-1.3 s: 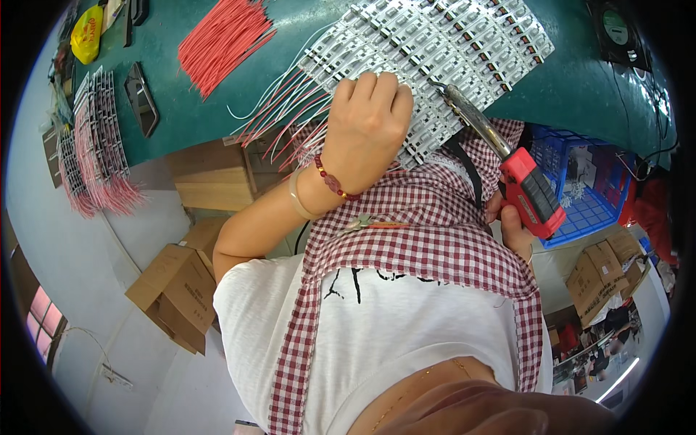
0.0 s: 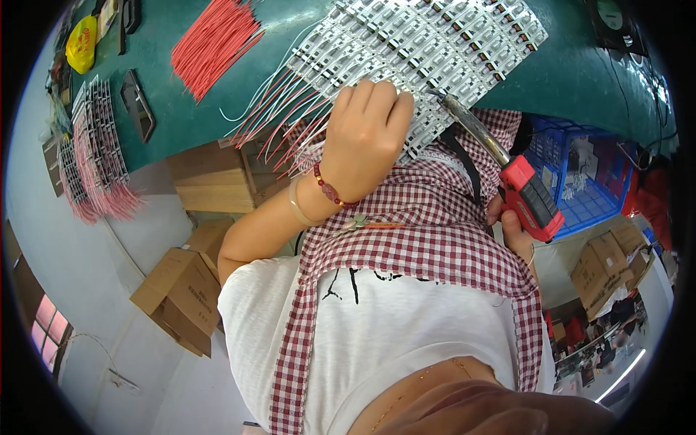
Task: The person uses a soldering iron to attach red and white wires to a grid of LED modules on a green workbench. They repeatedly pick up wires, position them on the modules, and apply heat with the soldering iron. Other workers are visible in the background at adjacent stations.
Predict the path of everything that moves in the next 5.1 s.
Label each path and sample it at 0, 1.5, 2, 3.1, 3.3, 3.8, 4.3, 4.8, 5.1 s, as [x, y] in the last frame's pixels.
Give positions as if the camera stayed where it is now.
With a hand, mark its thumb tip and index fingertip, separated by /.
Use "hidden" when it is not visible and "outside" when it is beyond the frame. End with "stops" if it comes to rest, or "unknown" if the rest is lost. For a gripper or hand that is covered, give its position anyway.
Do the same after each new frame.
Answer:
red soldering gun: [524, 187] [516, 196] [522, 200] [543, 196] [552, 185] [568, 167] [576, 122] [584, 130] [577, 124]
left hand: [395, 117]/[408, 99] [409, 116]/[415, 110] [409, 117]/[408, 116] [378, 81]/[370, 76] [365, 72]/[356, 71] outside [230, 23]/[218, 15] [223, 25]/[217, 28] [227, 26]/[224, 20]
right hand: [499, 212]/[492, 206] [489, 214]/[490, 207] [496, 222]/[492, 216] [524, 218]/[517, 183] [536, 206]/[528, 169] [552, 191]/[540, 153] [573, 146]/[547, 115] [574, 144]/[548, 116] [566, 142]/[548, 116]

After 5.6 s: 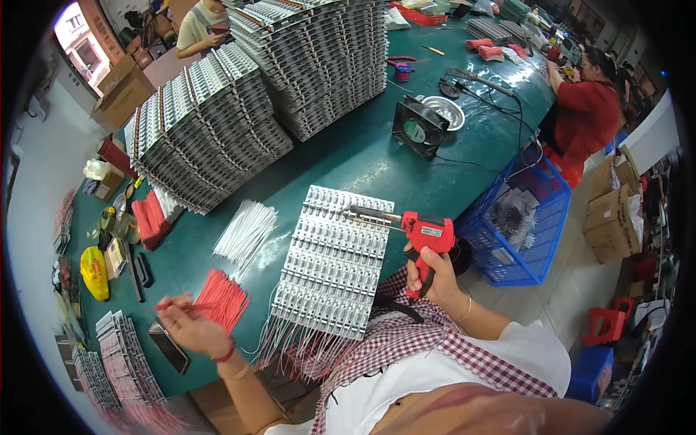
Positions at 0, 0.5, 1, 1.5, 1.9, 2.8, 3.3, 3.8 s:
red soldering gun: [426, 233] [428, 234] [425, 228] [432, 225] [434, 223] [408, 227] [380, 253] [336, 241]
small bunch of red wires: [183, 308] [233, 297] [242, 290] [246, 279] [209, 286] [233, 282] [275, 298] [338, 283]
left hand: [171, 304]/[172, 291] [224, 294]/[229, 285] [245, 287]/[234, 274] [253, 279]/[257, 271] [217, 290]/[219, 290] [238, 284]/[232, 269] [277, 293]/[276, 288] [332, 287]/[339, 285]
right hand: [425, 248]/[409, 248] [431, 248]/[412, 249] [428, 242]/[409, 242] [437, 237]/[413, 238] [438, 235]/[414, 236] [416, 240]/[394, 244] [385, 268]/[374, 266] [336, 270]/[332, 260]

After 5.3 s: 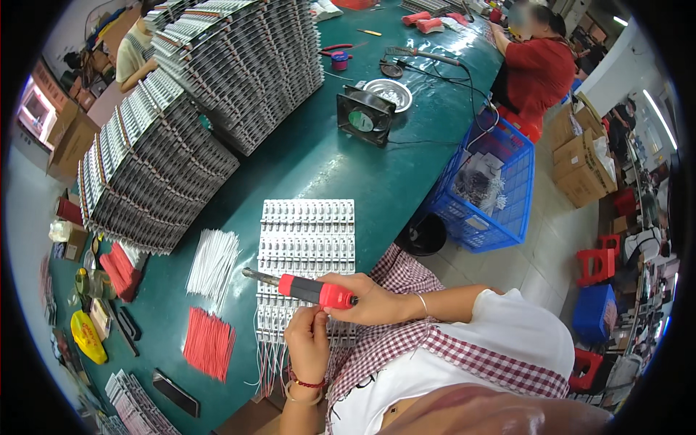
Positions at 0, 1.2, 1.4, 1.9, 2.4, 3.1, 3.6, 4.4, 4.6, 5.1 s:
red soldering gun: [313, 291] [310, 288] [315, 256] [332, 242] [383, 217] [353, 234] [361, 225] [350, 252] [349, 247] [359, 239]
small bunch of red wires: [322, 312] [315, 314] [284, 300] [259, 281] [282, 289] [301, 272] [303, 281] [339, 274] [340, 276] [342, 283]
left hand: [320, 312]/[322, 314] [312, 315]/[313, 311] [279, 299]/[287, 302] [213, 266]/[214, 259] [243, 270]/[249, 265] [269, 256]/[277, 247] [292, 263]/[301, 255] [340, 277]/[342, 274] [339, 279]/[339, 273] [342, 286]/[340, 282]
right hand: [331, 313]/[315, 292] [324, 313]/[314, 296] [317, 291]/[317, 277] [320, 286]/[320, 272] [351, 264]/[352, 231] [346, 269]/[347, 249] [350, 263]/[349, 246] [354, 276]/[352, 245] [350, 278]/[348, 256] [354, 279]/[352, 270]

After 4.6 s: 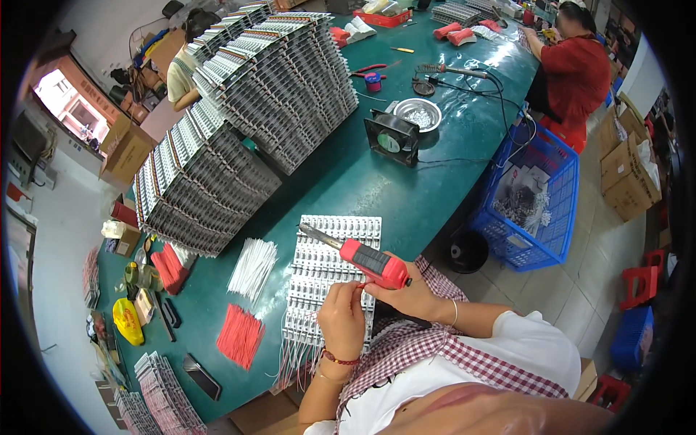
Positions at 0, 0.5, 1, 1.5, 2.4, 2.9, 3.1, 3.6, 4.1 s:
red soldering gun: [369, 261] [375, 254] [392, 237] [368, 247] [363, 284] [370, 288] [373, 287] stops
small bunch of red wires: [358, 286] [358, 293] [279, 329] [283, 322] [296, 311] stops
left hand: [357, 289]/[357, 284] [357, 296]/[357, 292] [283, 332]/[280, 328] [284, 324]/[282, 320] [296, 321]/[292, 309] stops
right hand: [367, 289]/[367, 269] [367, 290]/[368, 281] [386, 270]/[380, 255] [374, 264]/[365, 264] [365, 307]/[370, 310] [370, 309]/[380, 311] [373, 309]/[382, 309] [380, 314]/[375, 302] [373, 307]/[375, 295]

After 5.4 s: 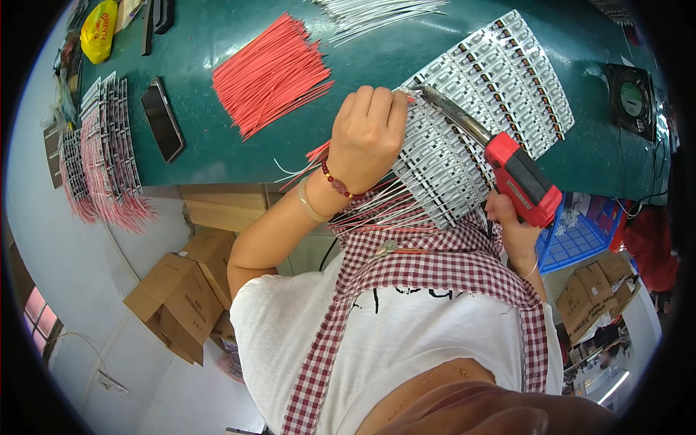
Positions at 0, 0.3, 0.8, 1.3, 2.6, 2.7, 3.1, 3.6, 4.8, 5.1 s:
red soldering gun: [515, 173] [513, 172] [527, 174] [648, 226] [520, 181] [519, 184] [523, 188] [529, 186] [527, 194] [520, 191]
small bunch of red wires: [408, 100] [407, 99] [408, 100] [392, 94] [420, 111] [420, 111] [419, 112] [416, 108] [422, 116] [421, 116]
left hand: [391, 113]/[401, 95] [394, 110]/[399, 96] [394, 109]/[400, 96] [385, 103]/[389, 95] [405, 124]/[417, 105] [404, 125]/[416, 106] [404, 124]/[414, 106] [401, 121]/[410, 104] [408, 126]/[416, 110] [407, 129]/[417, 112]
right hand: [488, 200]/[493, 184] [487, 199]/[492, 183] [503, 196]/[506, 173] [639, 228]/[633, 199] [497, 206]/[498, 194] [494, 208]/[497, 194] [494, 210]/[497, 199] [500, 208]/[506, 184] [501, 216]/[503, 189] [496, 213]/[499, 193]

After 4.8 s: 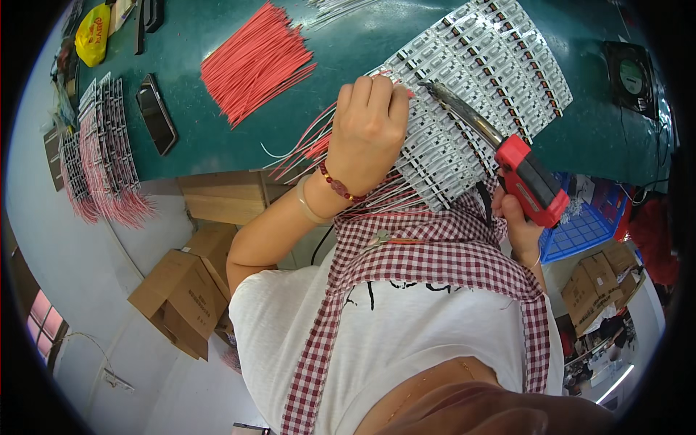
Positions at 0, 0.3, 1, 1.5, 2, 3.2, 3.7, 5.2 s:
red soldering gun: [525, 174] [518, 172] [518, 173] [530, 176] [522, 181] [526, 187] [527, 191] [533, 200]
small bunch of red wires: [409, 95] [407, 94] [409, 94] [410, 94] [417, 105] [415, 104] [424, 111] [430, 118]
left hand: [395, 105]/[402, 89] [393, 108]/[403, 91] [394, 110]/[403, 92] [396, 104]/[401, 95] [398, 119]/[413, 103] [396, 114]/[410, 102] [404, 125]/[419, 108] [412, 127]/[425, 113]
right hand: [498, 198]/[500, 170] [493, 195]/[496, 174] [490, 196]/[492, 179] [501, 199]/[501, 179] [498, 205]/[499, 179] [496, 206]/[495, 197] [502, 214]/[502, 186] [507, 220]/[503, 212]

